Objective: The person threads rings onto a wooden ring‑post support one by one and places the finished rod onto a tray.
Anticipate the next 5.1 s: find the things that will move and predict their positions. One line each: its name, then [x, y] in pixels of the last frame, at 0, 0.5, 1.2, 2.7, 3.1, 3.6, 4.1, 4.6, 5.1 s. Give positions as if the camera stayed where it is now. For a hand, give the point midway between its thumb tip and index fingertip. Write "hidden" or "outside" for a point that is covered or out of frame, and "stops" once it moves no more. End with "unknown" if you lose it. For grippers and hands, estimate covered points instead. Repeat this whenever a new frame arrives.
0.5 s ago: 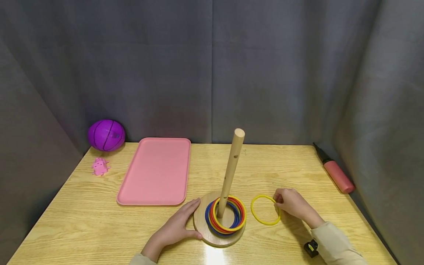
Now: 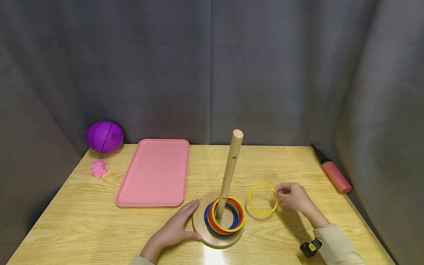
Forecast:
yellow plastic ring: [263, 199] [265, 160] [235, 154] [230, 216] stops
right hand: [271, 190] [272, 159] [250, 153] [237, 198] [239, 196] [230, 194] [224, 195] stops

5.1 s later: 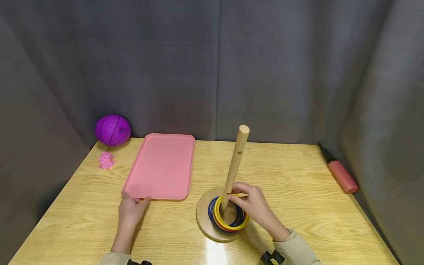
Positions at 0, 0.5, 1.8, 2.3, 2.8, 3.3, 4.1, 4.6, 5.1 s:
yellow plastic ring: [233, 212] [233, 212] [233, 212] [233, 212] [233, 212] [233, 212] [238, 204] [242, 200] [242, 200]
wooden ring post with stacked colored rings: [228, 190] [228, 190] [228, 190] [228, 190] [228, 190] [228, 189] [237, 182] [242, 177] [242, 176]
pink rectangular tray: [162, 166] [162, 166] [162, 166] [162, 166] [162, 166] [162, 165] [165, 172] [175, 176] [180, 180]
left hand: [140, 191] [138, 189] [141, 191] [134, 187] [133, 186] [134, 185] [135, 188] [146, 193] [154, 195]
right hand: [227, 190] [227, 190] [226, 189] [227, 189] [226, 190] [226, 189] [235, 181] [239, 178] [239, 176]

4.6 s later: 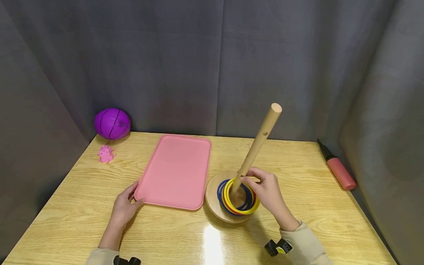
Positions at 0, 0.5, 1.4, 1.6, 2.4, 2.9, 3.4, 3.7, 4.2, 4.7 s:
yellow plastic ring: [242, 196] [242, 195] [241, 195] [241, 195] [237, 187] [233, 184] [229, 184] stops
wooden ring post with stacked colored rings: [242, 173] [243, 172] [241, 171] [241, 170] [237, 165] [232, 163] [228, 163] stops
pink rectangular tray: [176, 171] [180, 175] [193, 179] [199, 180] [216, 186] stops
left hand: [146, 187] [155, 190] [171, 195] [177, 196] [192, 204] unknown
right hand: [240, 173] [240, 172] [237, 171] [238, 171] [235, 166] [230, 163] [226, 162] [227, 162] [260, 159] [288, 164]

